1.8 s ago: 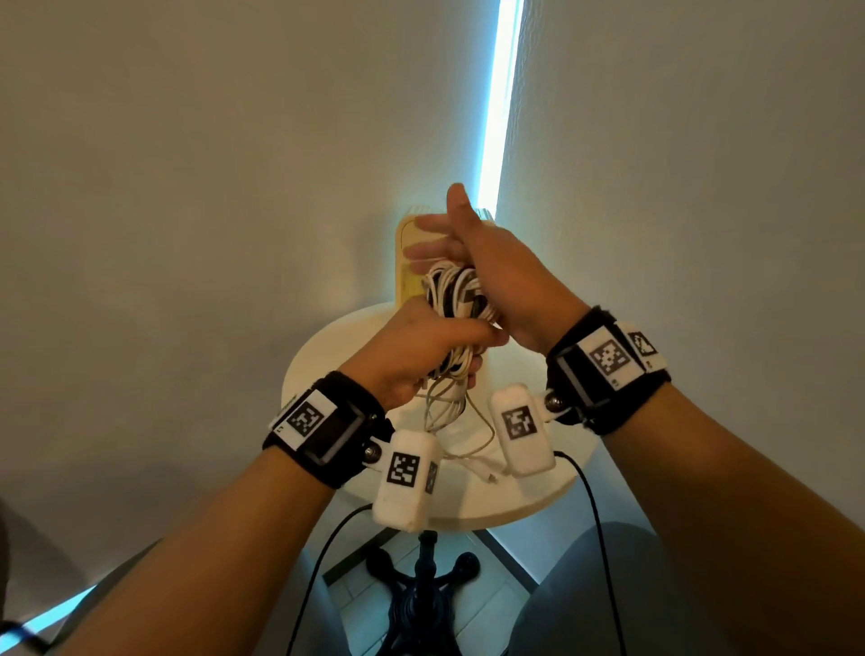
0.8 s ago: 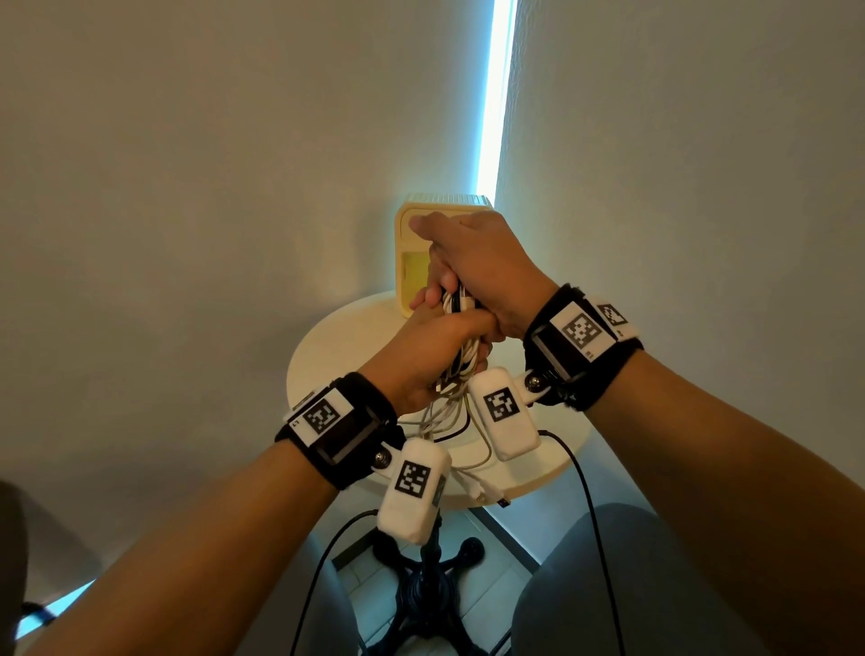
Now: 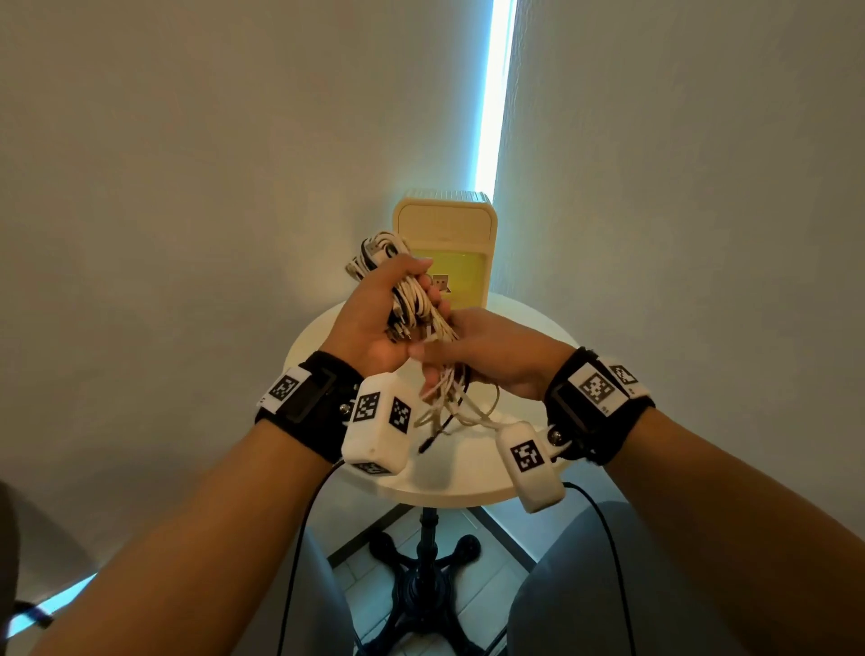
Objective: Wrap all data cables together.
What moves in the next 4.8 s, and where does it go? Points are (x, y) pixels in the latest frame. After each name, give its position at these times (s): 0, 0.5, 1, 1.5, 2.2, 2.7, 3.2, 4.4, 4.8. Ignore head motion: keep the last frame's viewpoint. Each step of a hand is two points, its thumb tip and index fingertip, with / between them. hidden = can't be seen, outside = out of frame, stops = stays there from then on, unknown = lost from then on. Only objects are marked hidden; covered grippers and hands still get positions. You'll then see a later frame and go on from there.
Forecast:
bundle of white and black data cables: (401, 291) (391, 297) (421, 319) (416, 313) (405, 282) (412, 288) (414, 300) stops
left hand: (434, 269)/(425, 283) (430, 301)/(422, 302) (468, 333)/(464, 321) (450, 305)/(462, 297) (432, 285)/(440, 270) (446, 291)/(449, 275) (452, 305)/(458, 280) (448, 325)/(454, 305) (443, 320)/(448, 299)
right hand: (413, 351)/(415, 354) (468, 345)/(472, 328) (463, 279)/(468, 265) (419, 264)/(449, 252) (450, 239)/(446, 263) (429, 242)/(428, 240) (428, 240)/(435, 226) (416, 235)/(426, 232) (406, 228)/(389, 239)

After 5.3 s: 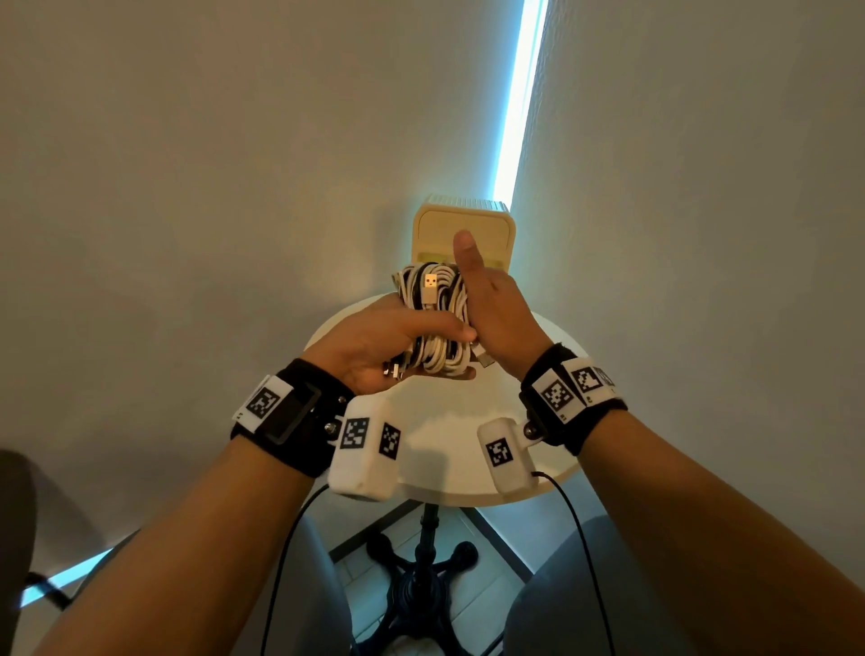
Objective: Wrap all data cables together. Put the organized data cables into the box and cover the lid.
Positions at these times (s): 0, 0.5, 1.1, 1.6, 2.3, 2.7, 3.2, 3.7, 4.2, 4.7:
bundle of white and black data cables: (435, 318) (435, 316) (449, 335) (456, 357) (460, 327) (448, 319) (390, 260) (387, 281) (360, 272) (442, 175)
cream and yellow storage box: (462, 257) (462, 257) (462, 257) (462, 257) (462, 257) (462, 257) (462, 257) (460, 266) (459, 281) (459, 281)
cream drawer of the storage box: (464, 231) (464, 231) (464, 231) (464, 231) (464, 231) (464, 231) (464, 231) (464, 231) (464, 231) (463, 251)
left hand: (469, 339)/(482, 319) (469, 339)/(481, 308) (488, 355)/(496, 335) (490, 374)/(490, 359) (493, 323)/(500, 312) (474, 323)/(476, 312) (422, 260)/(407, 259) (414, 281)/(411, 281) (391, 274)/(393, 261) (437, 212)/(435, 192)
right hand: (456, 234)/(452, 308) (454, 234)/(444, 294) (404, 250)/(397, 289) (422, 277)/(429, 315) (491, 262)/(458, 285) (477, 268)/(455, 279) (524, 236)/(509, 246) (522, 251)/(503, 257) (540, 260)/(531, 265) (463, 272)/(458, 282)

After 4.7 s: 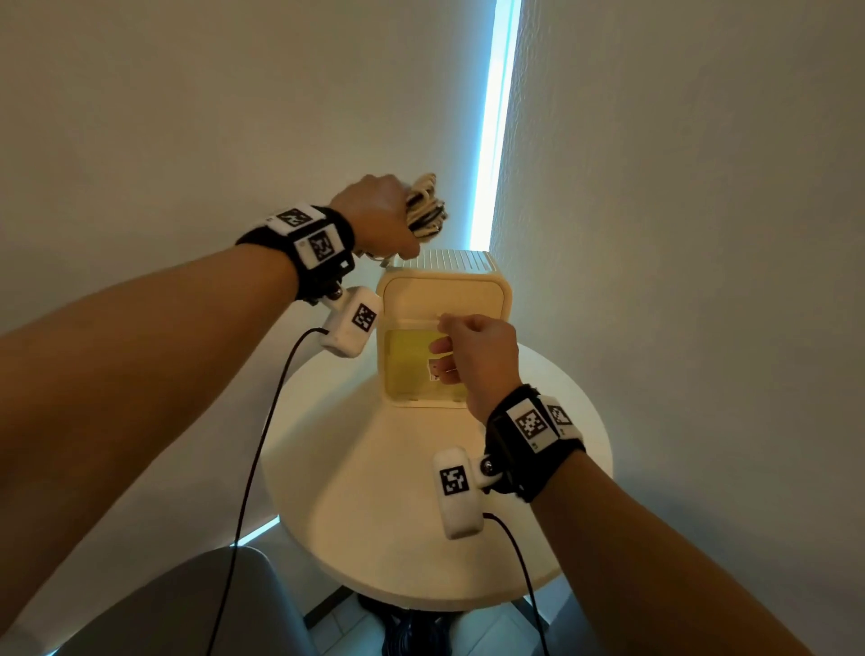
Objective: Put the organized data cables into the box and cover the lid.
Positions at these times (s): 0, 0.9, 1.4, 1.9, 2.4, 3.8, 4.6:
bundle of white and black data cables: (416, 212) (413, 223) (424, 197) (459, 267) (467, 273) (459, 297) (455, 299)
cream drawer of the storage box: (445, 299) (444, 329) stops
left hand: (413, 254)/(409, 231) (411, 262)/(407, 242) (425, 246)/(418, 225) (472, 308)/(454, 270) (499, 316)/(444, 261) (477, 344)/(475, 260) (461, 333)/(461, 262)
right hand: (446, 321)/(442, 332) (444, 365)/(435, 366) (497, 265)/(495, 289) (493, 268)/(487, 288) (495, 273)/(481, 287) (489, 292)/(467, 283) (470, 280)/(474, 275)

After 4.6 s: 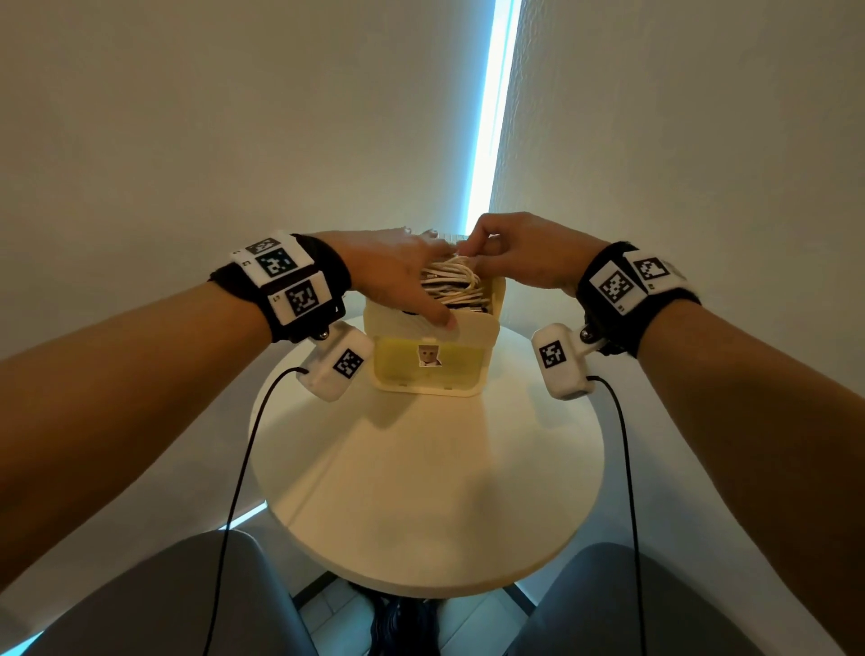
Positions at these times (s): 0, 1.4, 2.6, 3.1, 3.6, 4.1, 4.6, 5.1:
bundle of white and black data cables: (450, 284) (433, 278) (439, 285) (438, 283) (444, 270) (444, 270) (444, 270) hidden
cream drawer of the storage box: (431, 322) (434, 311) (430, 313) (430, 313) (437, 298) (439, 298) (437, 294) (436, 289)
left hand: (455, 319)/(456, 246) (431, 322)/(429, 260) (417, 273)/(427, 273) (424, 280)/(421, 277) (426, 328)/(423, 274) (429, 326)/(424, 273) (427, 291)/(419, 273) (421, 272)/(420, 255)
right hand: (465, 265)/(469, 260) (438, 274)/(457, 258) (445, 271)/(454, 256) (442, 286)/(456, 258) (443, 254)/(460, 261) (447, 273)/(457, 258) (454, 267)/(457, 255) (463, 248)/(468, 259)

